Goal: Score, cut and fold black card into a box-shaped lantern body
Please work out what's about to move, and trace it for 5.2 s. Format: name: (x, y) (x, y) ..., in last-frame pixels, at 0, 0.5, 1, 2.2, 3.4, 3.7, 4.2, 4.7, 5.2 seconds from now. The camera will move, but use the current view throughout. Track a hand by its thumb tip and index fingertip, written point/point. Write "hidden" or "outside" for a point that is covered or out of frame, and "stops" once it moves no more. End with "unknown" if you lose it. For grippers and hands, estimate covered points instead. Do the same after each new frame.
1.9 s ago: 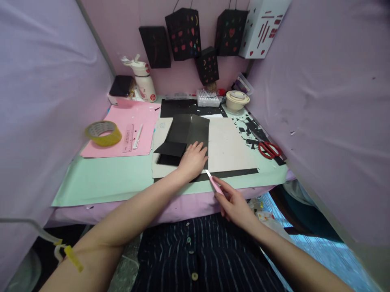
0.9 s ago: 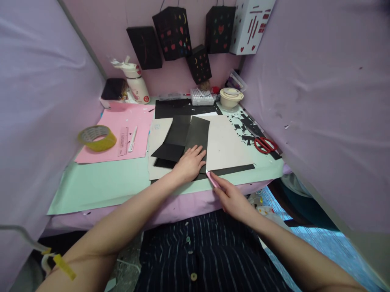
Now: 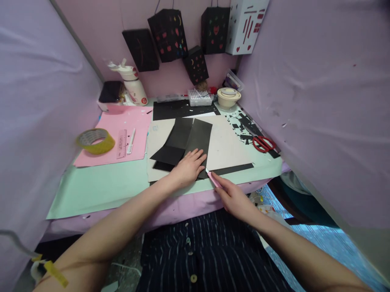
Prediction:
creased black card sheet: (185, 144) (186, 146) (187, 147) (189, 149) (189, 149) (188, 148) (186, 146) (172, 128) (158, 118)
pink craft knife: (213, 180) (213, 180) (215, 179) (218, 177) (223, 171) (236, 176) (230, 178) (249, 140) (220, 99)
left hand: (204, 166)/(206, 156) (203, 170)/(206, 155) (201, 175)/(206, 159) (197, 179)/(205, 165) (197, 179)/(205, 164) (198, 200)/(207, 165) (194, 174)/(201, 169) (127, 134)/(141, 141) (96, 123)/(109, 118)
right hand: (216, 187)/(210, 171) (217, 188)/(210, 172) (217, 186)/(211, 170) (222, 183)/(212, 170) (228, 176)/(215, 168) (244, 182)/(230, 172) (240, 185)/(225, 174) (233, 149)/(239, 149) (205, 112)/(214, 110)

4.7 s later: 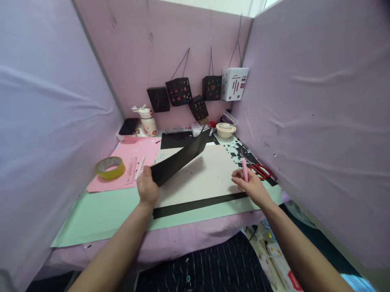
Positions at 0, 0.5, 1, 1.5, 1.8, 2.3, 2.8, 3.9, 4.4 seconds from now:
creased black card sheet: (180, 158) (169, 150) (166, 145) (188, 131) (201, 137) (188, 169) (189, 169) (191, 165) (191, 162)
pink craft knife: (245, 169) (219, 135) (202, 145) (200, 120) (200, 121) (202, 203) (204, 208) (232, 163) (223, 168)
left hand: (144, 164)/(154, 169) (122, 154)/(132, 150) (125, 161)/(135, 152) (165, 160)/(165, 157) (163, 162)/(162, 161) (165, 166)/(167, 161) (183, 215)/(192, 190) (175, 177)/(167, 165) (183, 181)/(192, 174)
right hand: (232, 177)/(237, 177) (206, 145)/(214, 143) (186, 148)/(196, 151) (204, 125)/(200, 122) (206, 126)/(197, 122) (205, 191)/(203, 197) (207, 201)/(204, 205) (222, 171)/(230, 172) (220, 174)/(225, 177)

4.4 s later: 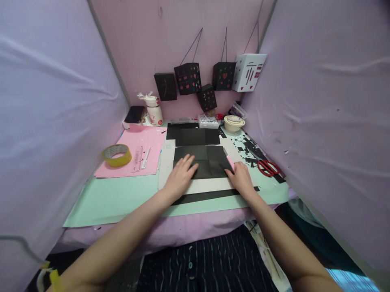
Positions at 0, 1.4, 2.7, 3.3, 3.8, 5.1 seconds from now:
creased black card sheet: (198, 154) hidden (212, 156) (211, 156) (211, 156) (205, 157)
pink craft knife: (230, 161) (252, 189) (253, 190) (252, 192) stops
right hand: (227, 168)/(232, 171) (261, 197)/(253, 188) (260, 195)/(251, 187) (260, 197)/(250, 191) (256, 199)/(246, 191) (256, 197)/(247, 189)

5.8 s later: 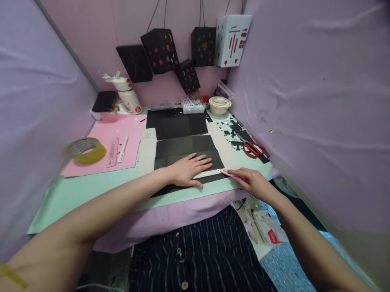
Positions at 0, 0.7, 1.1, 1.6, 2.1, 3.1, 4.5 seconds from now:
pink craft knife: (227, 174) (223, 176) (220, 176) (216, 177) (216, 178) (236, 168) (209, 177)
right hand: (233, 177)/(225, 171) (228, 181)/(221, 174) (227, 182)/(219, 174) (222, 184)/(215, 175) (223, 184)/(216, 175) (240, 174)/(236, 167) (214, 181)/(207, 173)

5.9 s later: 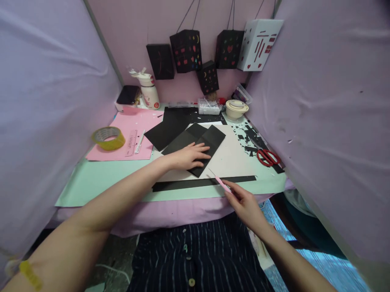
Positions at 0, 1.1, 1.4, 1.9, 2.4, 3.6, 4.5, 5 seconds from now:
creased black card sheet: (185, 138) (176, 144) (177, 145) (177, 147) (178, 148) (180, 148) stops
pink craft knife: (222, 184) (216, 186) (216, 185) (218, 182) (217, 182) (219, 180) (220, 178) (255, 162)
left hand: (203, 164)/(211, 159) (203, 159)/(207, 154) (205, 162)/(208, 155) (208, 165)/(209, 157) (208, 167)/(211, 159) (207, 172)/(212, 164) unknown
right hand: (226, 193)/(221, 182) (222, 195)/(215, 181) (220, 193)/(214, 180) (226, 195)/(217, 179) (228, 195)/(218, 179) (230, 192)/(220, 179) (232, 184)/(220, 177) (260, 168)/(254, 156)

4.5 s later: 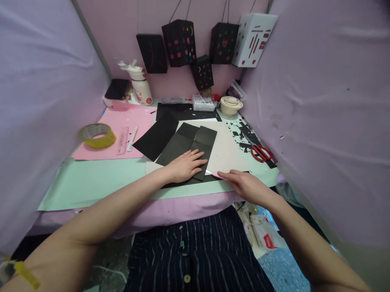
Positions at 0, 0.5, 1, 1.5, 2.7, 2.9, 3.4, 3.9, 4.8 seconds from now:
creased black card sheet: (175, 144) (176, 144) (176, 142) (175, 127) (179, 130) (178, 130) (183, 137) (187, 137) (189, 136)
pink craft knife: (216, 174) (250, 157) (240, 139) hidden (244, 143) (244, 142) (245, 167) (242, 173) (237, 174)
right hand: (228, 180)/(216, 173) (254, 163)/(249, 152) (239, 139)/(244, 135) (235, 141)/(234, 136) (245, 149)/(248, 150) (250, 148)/(250, 148) (249, 173)/(249, 173) (250, 179)/(245, 174) (246, 178)/(241, 175)

